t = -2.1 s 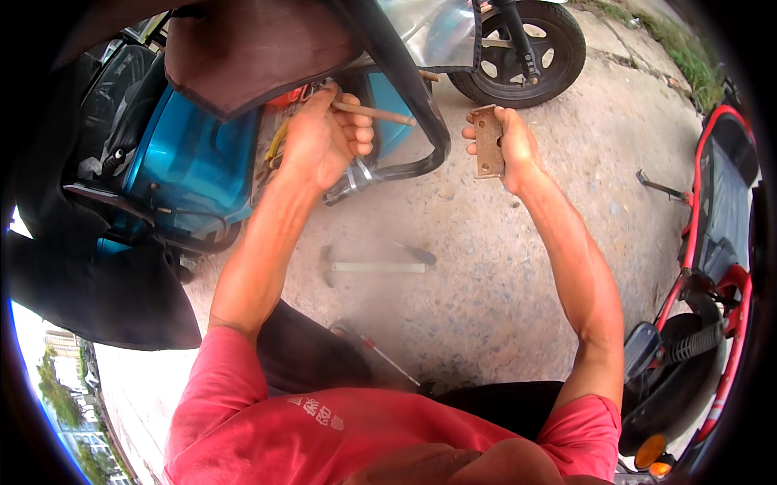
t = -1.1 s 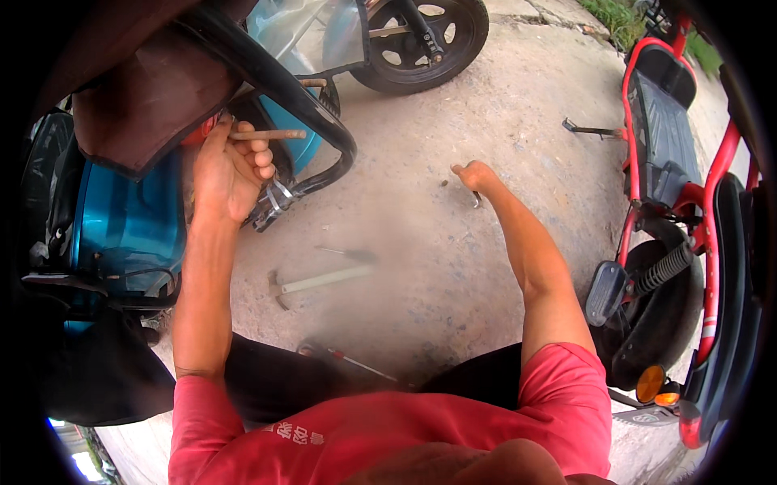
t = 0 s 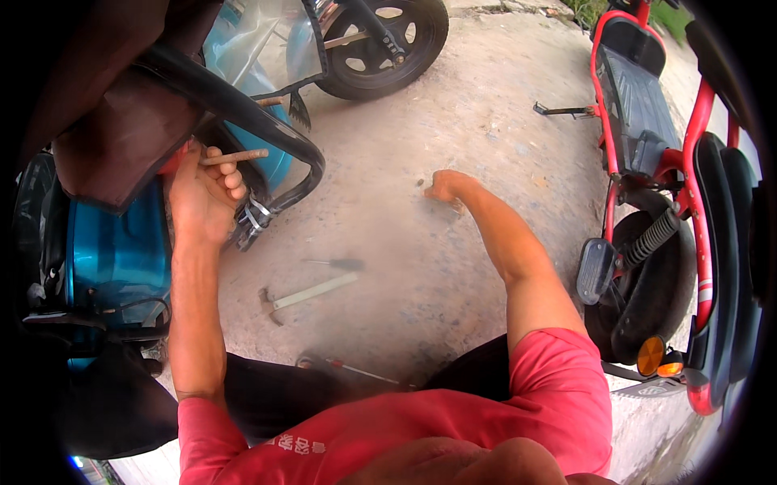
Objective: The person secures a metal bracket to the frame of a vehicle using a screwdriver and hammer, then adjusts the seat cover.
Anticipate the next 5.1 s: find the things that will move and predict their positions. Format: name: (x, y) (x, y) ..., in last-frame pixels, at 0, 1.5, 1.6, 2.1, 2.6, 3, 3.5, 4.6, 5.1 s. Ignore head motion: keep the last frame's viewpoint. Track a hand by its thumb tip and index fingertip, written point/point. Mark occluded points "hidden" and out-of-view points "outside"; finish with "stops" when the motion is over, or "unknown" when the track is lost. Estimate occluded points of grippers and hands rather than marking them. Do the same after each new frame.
rusty metal bracket plate: (454, 202) (351, 122) (340, 120) (301, 131) (305, 131) (296, 133) (279, 131) (272, 130) (264, 133)
rusty U-bolt: (221, 159) (232, 156) (232, 155) (233, 154) (237, 150) (234, 151) (226, 153) (236, 150) (202, 158)
left hand: (196, 144)/(214, 151) (200, 141)/(221, 151) (202, 141)/(222, 152) (203, 142)/(223, 152) (206, 142)/(226, 148) (206, 141)/(225, 148) (204, 142)/(222, 150) (226, 137)/(264, 131) (207, 133)/(272, 138)
right hand: (428, 194)/(441, 190) (339, 69)/(330, 97) (332, 70)/(322, 100) (304, 72)/(302, 105) (301, 73)/(305, 95) (305, 68)/(296, 88) (291, 61)/(290, 82) (282, 48)/(291, 76) (279, 46)/(296, 68)

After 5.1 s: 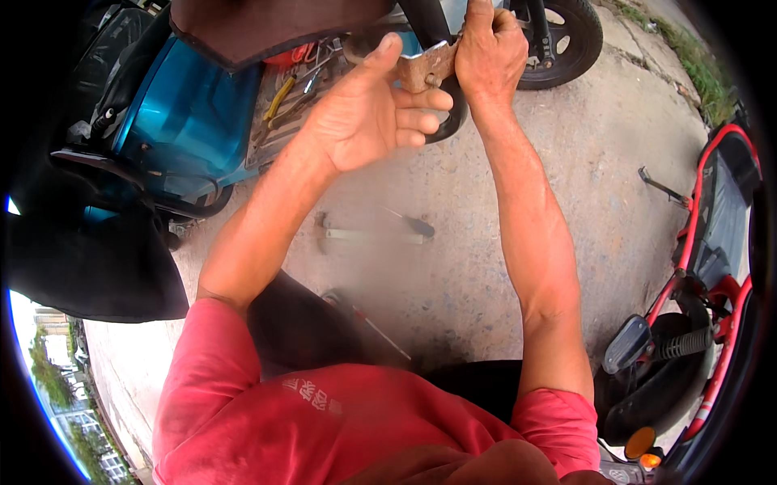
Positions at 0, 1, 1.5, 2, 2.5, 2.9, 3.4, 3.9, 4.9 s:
rusty metal bracket plate: (430, 65) (448, 63) (445, 65) (444, 62) (442, 62) (451, 50) (451, 52) stops
rusty U-bolt: (358, 56) (356, 55) (354, 54) (351, 55) (358, 47) (363, 41) stops
small rusty nut: (517, 183) (517, 183) (517, 183) (507, 180) (470, 109) (451, 80) (426, 75) (416, 74) (417, 70)
left hand: (381, 34)/(439, 75) (401, 40)/(452, 68) (393, 43)/(439, 72) (395, 43)/(442, 73) (404, 26)/(434, 58) (405, 34)/(453, 61) (408, 36)/(451, 63) (411, 37)/(447, 64) (410, 28)/(430, 69)
right hand: outside/(477, 23) (435, 221)/(433, 213) (487, 190)/(486, 181) (507, 186)/(512, 181) (491, 113)/(492, 107) (480, 96)/(489, 75) (459, 90)/(471, 72) (451, 90)/(465, 76) (450, 83)/(461, 83)

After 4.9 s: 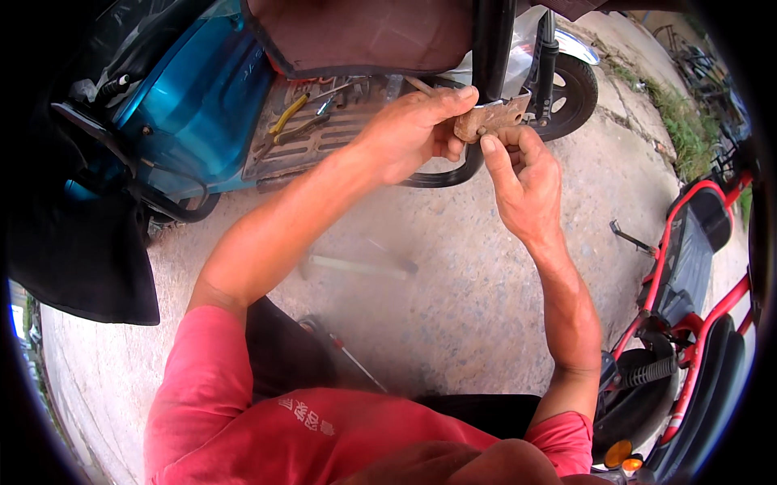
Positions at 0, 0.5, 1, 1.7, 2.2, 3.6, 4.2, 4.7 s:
right hand: (486, 141)/(491, 141) (482, 148)/(502, 139) (496, 123)/(485, 150) (504, 118)/(482, 145) (492, 136)/(490, 145) (491, 129)/(489, 147) (493, 126)/(487, 142) (500, 124)/(488, 148)

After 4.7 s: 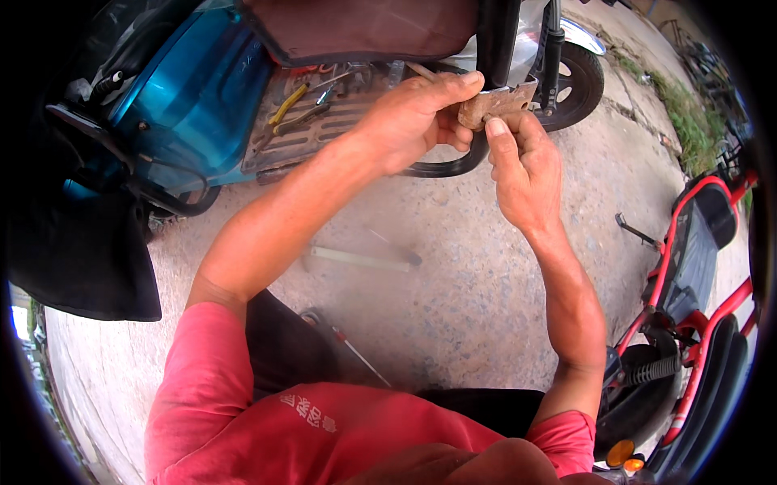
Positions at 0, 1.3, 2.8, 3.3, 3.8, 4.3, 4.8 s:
rusty metal bracket plate: (498, 104) (494, 104) (482, 106) (482, 106) (503, 110) (526, 120) (513, 115)
rusty U-bolt: (420, 70) (421, 72) (410, 95) (423, 106) (426, 103) (442, 104) (436, 105)
small rusty nut: (489, 119) (485, 121) (470, 131) (468, 136) (487, 140) (510, 148) (499, 145)
left hand: (475, 70)/(477, 112) (466, 74)/(478, 100) (438, 91)/(461, 129) (420, 80)/(418, 113) (409, 72)/(405, 77) (410, 75)/(415, 62) (411, 73)/(412, 68)
right hand: (505, 112)/(493, 137) (525, 86)/(489, 85) (518, 42)/(466, 58) (521, 46)/(465, 59) (530, 51)/(479, 60) (541, 61)/(504, 64) (544, 54)/(492, 60)

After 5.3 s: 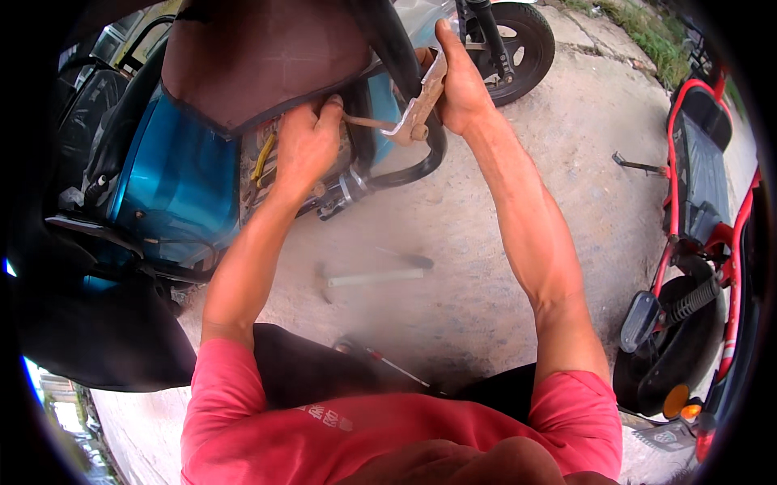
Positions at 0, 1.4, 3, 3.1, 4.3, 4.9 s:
rusty metal bracket plate: (421, 101) (392, 106) (410, 106) (409, 106) (460, 100) (466, 91)
rusty U-bolt: (358, 120) (356, 126) (369, 129) (368, 128) (389, 112) (391, 104)
small rusty nut: (419, 131) (392, 143) (412, 144) (411, 143) (459, 128) (467, 123)
left hand: (337, 100)/(332, 107) (377, 124)/(393, 73) (385, 111)/(397, 80) (384, 111)/(397, 79) (285, 200)/(282, 189) (291, 225)/(292, 217)
right hand: (441, 28)/(407, 59) (416, 25)/(379, 67) (401, 36)/(383, 60) (401, 35)/(383, 60) (439, 39)/(426, 57) (441, 34)/(423, 54)

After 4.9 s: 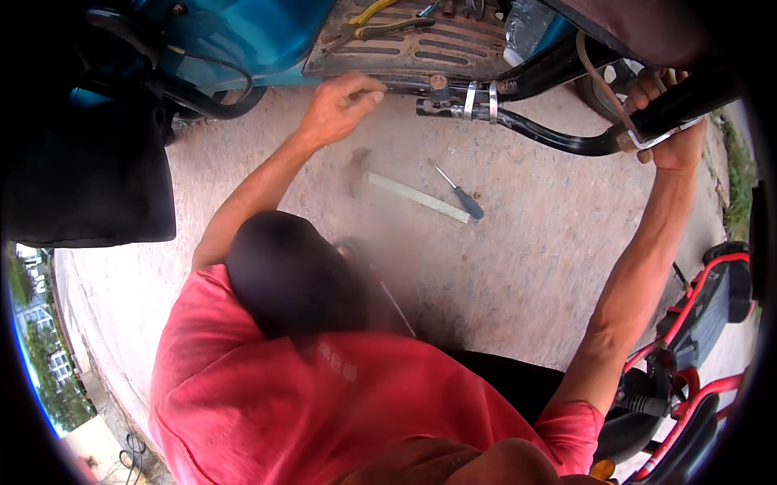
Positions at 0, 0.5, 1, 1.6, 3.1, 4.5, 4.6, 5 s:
rusty metal bracket plate: (665, 135) (668, 135) (662, 128) hidden (620, 100) (617, 96) (618, 98) (624, 92)
rusty U-bolt: (591, 70) (594, 69) (609, 90) hidden (558, 60) hidden hidden hidden
small rusty nut: (645, 155) (647, 154) (645, 150) hidden (598, 128) hidden hidden hidden
small rusty nut: (476, 195) (476, 195) hidden hidden (563, 272) hidden hidden hidden
left hand: (377, 97)/(381, 89) (389, 138)/(392, 132) (449, 190)/(452, 184) (489, 196)/(488, 192) (547, 278)/(553, 257) (631, 107)/(576, 8) (635, 109)/(586, 12) (651, 109)/(600, 24)
right hand: (684, 79)/(661, 74) (687, 81)/(665, 73) (698, 77)/(673, 79) (680, 59)/(653, 42) (656, 53)/(629, 47) (623, 48)/(598, 52) (618, 47)/(597, 52) (613, 47)/(594, 47)

